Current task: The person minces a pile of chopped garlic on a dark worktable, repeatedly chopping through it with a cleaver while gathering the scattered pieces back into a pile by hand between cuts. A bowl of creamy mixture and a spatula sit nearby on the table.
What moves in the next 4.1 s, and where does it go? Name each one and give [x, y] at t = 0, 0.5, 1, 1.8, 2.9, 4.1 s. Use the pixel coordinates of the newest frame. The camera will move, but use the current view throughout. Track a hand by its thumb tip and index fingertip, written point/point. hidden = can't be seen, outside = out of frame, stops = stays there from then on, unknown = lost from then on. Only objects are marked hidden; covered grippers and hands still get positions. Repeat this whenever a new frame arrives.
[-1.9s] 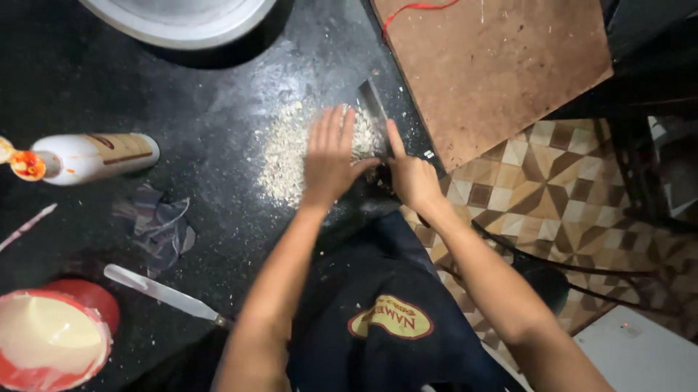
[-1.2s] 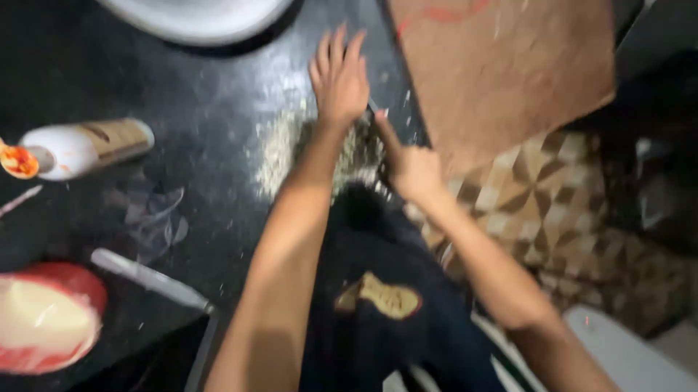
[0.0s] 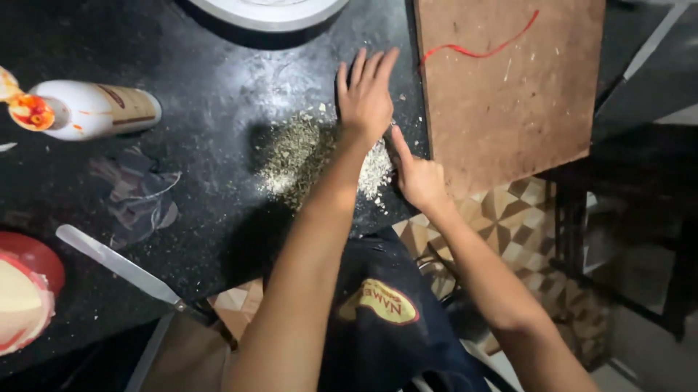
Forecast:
steel cleaver: [392, 126] [391, 126] [386, 120] [372, 134] [342, 126] [362, 121]
left hand: [378, 81]/[387, 45] [378, 81]/[382, 36] [384, 82]/[382, 37] [371, 78]/[378, 42] [352, 69]/[354, 41] [363, 68]/[357, 35]
right hand: [410, 172]/[398, 128] [400, 172]/[399, 128] [395, 170]/[395, 128] [385, 190]/[381, 137] [372, 175]/[360, 132] [392, 167]/[371, 126]

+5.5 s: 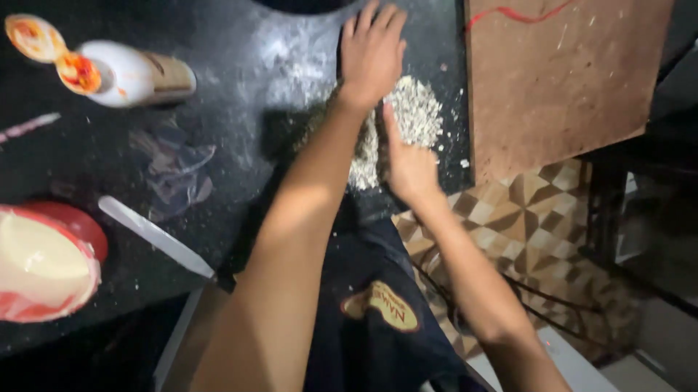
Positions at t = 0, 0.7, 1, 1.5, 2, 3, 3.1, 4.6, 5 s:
steel cleaver: [381, 111] [374, 117] [380, 103] [386, 110] [469, 116] [383, 115] [440, 141] [455, 132] [473, 112]
pile of chopped garlic: [376, 131] [376, 131] [376, 131] [376, 131] [409, 133] [358, 150] [370, 153] [418, 128] [385, 130]
left hand: [404, 45]/[403, 13] [392, 49]/[401, 28] [391, 43]/[397, 22] [389, 51]/[395, 24] [374, 102]/[356, 60] [336, 134]/[299, 80] [360, 114]/[339, 61] [415, 104]/[412, 78] [423, 127]/[433, 97]
right hand: [397, 157]/[394, 106] [390, 162]/[389, 107] [409, 149]/[392, 108] [417, 156]/[395, 114] [455, 148]/[483, 117] [398, 159]/[399, 122] [431, 175]/[451, 142] [446, 169]/[465, 149] [466, 144]/[484, 122]

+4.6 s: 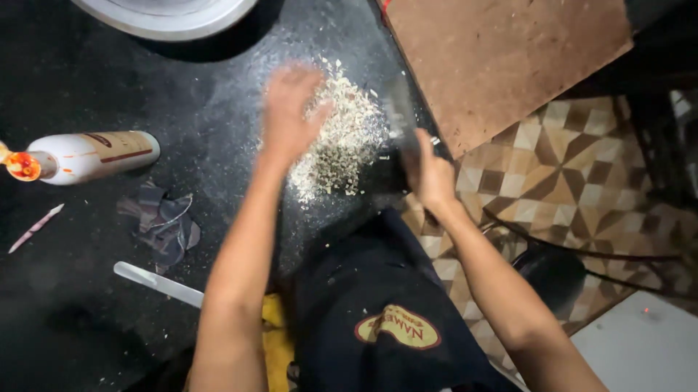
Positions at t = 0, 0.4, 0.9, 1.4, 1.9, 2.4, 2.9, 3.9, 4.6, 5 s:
steel cleaver: [402, 118] [408, 92] [401, 110] [398, 113] [382, 102] [377, 111] [373, 123] [379, 124] [369, 121] [356, 115]
pile of chopped garlic: [333, 133] [313, 143] [310, 137] [320, 132] [315, 148] stops
left hand: [335, 108]/[327, 83] [361, 125]/[363, 92] [359, 192]/[347, 136] [389, 141]/[378, 104] [375, 79]/[354, 45] [372, 87]/[344, 40] [371, 101]/[343, 47] [372, 100]/[339, 45] [363, 103]/[332, 46] [355, 100]/[318, 44]
right hand: [408, 157]/[419, 131] [413, 127]/[423, 99] [410, 144]/[417, 115] [414, 154]/[414, 107] [412, 158]/[393, 112] [403, 169]/[385, 117] [401, 170]/[387, 124] [409, 160]/[386, 121] [391, 164]/[377, 118] [388, 163]/[366, 114]

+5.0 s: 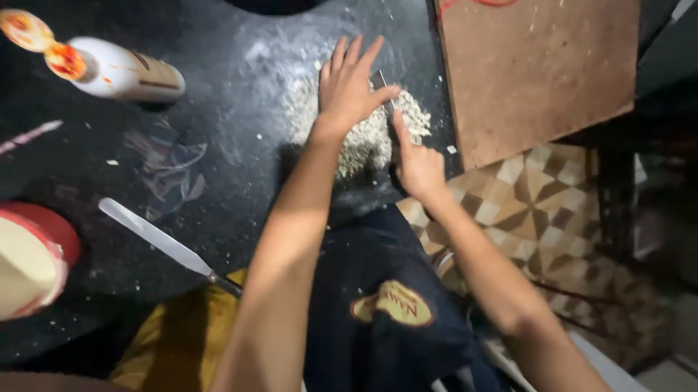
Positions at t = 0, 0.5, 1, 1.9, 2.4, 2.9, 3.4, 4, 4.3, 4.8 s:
steel cleaver: [392, 109] [387, 118] [380, 119] [373, 107] [429, 95] [416, 89] [404, 90] [397, 105] [388, 116] [388, 126]
pile of chopped garlic: [358, 126] [358, 126] [358, 126] [358, 126] [372, 119] [364, 126] [352, 127] [368, 124] stops
left hand: [396, 94]/[377, 33] [390, 95]/[364, 24] [381, 105]/[340, 34] [347, 79]/[299, 29] [398, 152]/[392, 113] [373, 199]/[363, 144] [361, 189]/[362, 168] [371, 183]/[370, 154] [370, 175]/[371, 157] [367, 184]/[372, 167]
right hand: [408, 162]/[402, 110] [402, 169]/[396, 121] [405, 172]/[391, 124] [393, 145]/[386, 88] [441, 142]/[453, 110] [429, 148]/[430, 104] [412, 154]/[420, 113] [409, 155]/[415, 118] [400, 157]/[407, 119] [395, 170]/[403, 132]

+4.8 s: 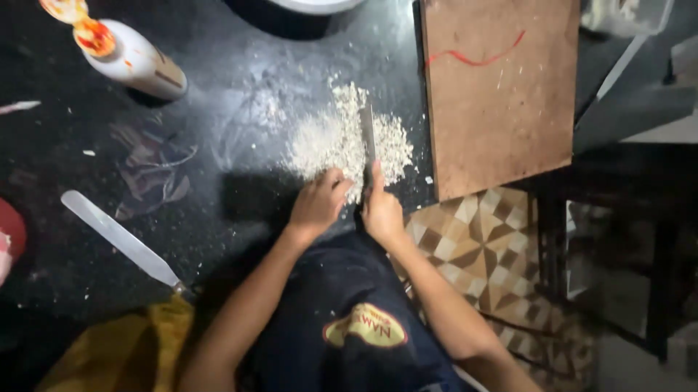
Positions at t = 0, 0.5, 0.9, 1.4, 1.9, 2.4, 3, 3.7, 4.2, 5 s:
steel cleaver: [369, 146] [374, 129] [367, 129] [362, 141] [358, 140] [351, 134] [334, 159] [413, 152] [408, 148] [379, 144]
pile of chopped garlic: [347, 144] [347, 144] [347, 144] [347, 144] [347, 144] [347, 144] [347, 144] [386, 150] [368, 138] [357, 146]
left hand: [345, 197]/[351, 181] [344, 197]/[349, 185] [348, 205]/[349, 188] [341, 199]/[348, 192] [333, 192]/[339, 186] [329, 177]/[334, 168] [326, 195]/[330, 186] [380, 130]/[358, 73] [392, 172]/[404, 155] [389, 111]/[377, 111]
right hand: [371, 187]/[382, 152] [377, 180]/[390, 143] [374, 183]/[384, 144] [367, 189]/[378, 152] [363, 191]/[371, 151] [359, 190]/[366, 148] [350, 206]/[350, 167] [409, 191]/[429, 165] [413, 189]/[429, 159] [385, 194]/[391, 147]

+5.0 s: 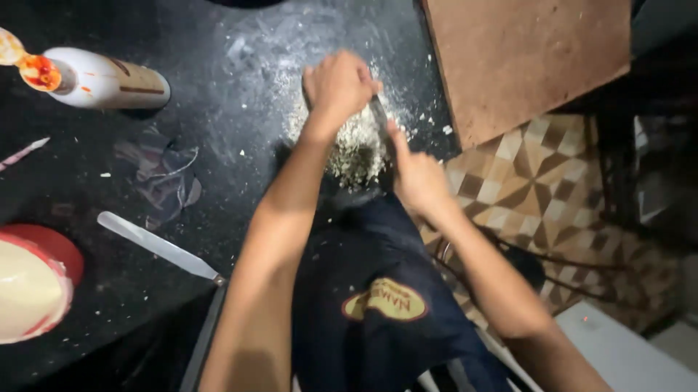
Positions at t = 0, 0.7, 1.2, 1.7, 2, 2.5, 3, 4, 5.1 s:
steel cleaver: [382, 120] [362, 118] [396, 108] [375, 120] [336, 117] [345, 115] [368, 124] [383, 147] [404, 139]
pile of chopped garlic: [347, 133] [347, 133] [354, 125] [346, 136] [310, 131] [301, 124] [295, 136] [290, 138] [286, 136]
left hand: [381, 83]/[368, 86] [360, 87]/[348, 92] [330, 102]/[309, 71] [346, 186]/[324, 135] [367, 212]/[359, 184] [335, 176]/[334, 165] [328, 200]/[263, 162] [317, 191]/[288, 154] [339, 142]/[284, 91]
right hand: [398, 172]/[394, 120] [382, 166]/[373, 127] [406, 167]/[412, 128] [379, 168]/[394, 133] [370, 161]/[362, 128] [368, 159]/[371, 122] [376, 168]/[388, 134] [396, 184]/[403, 146] [413, 179]/[425, 140]

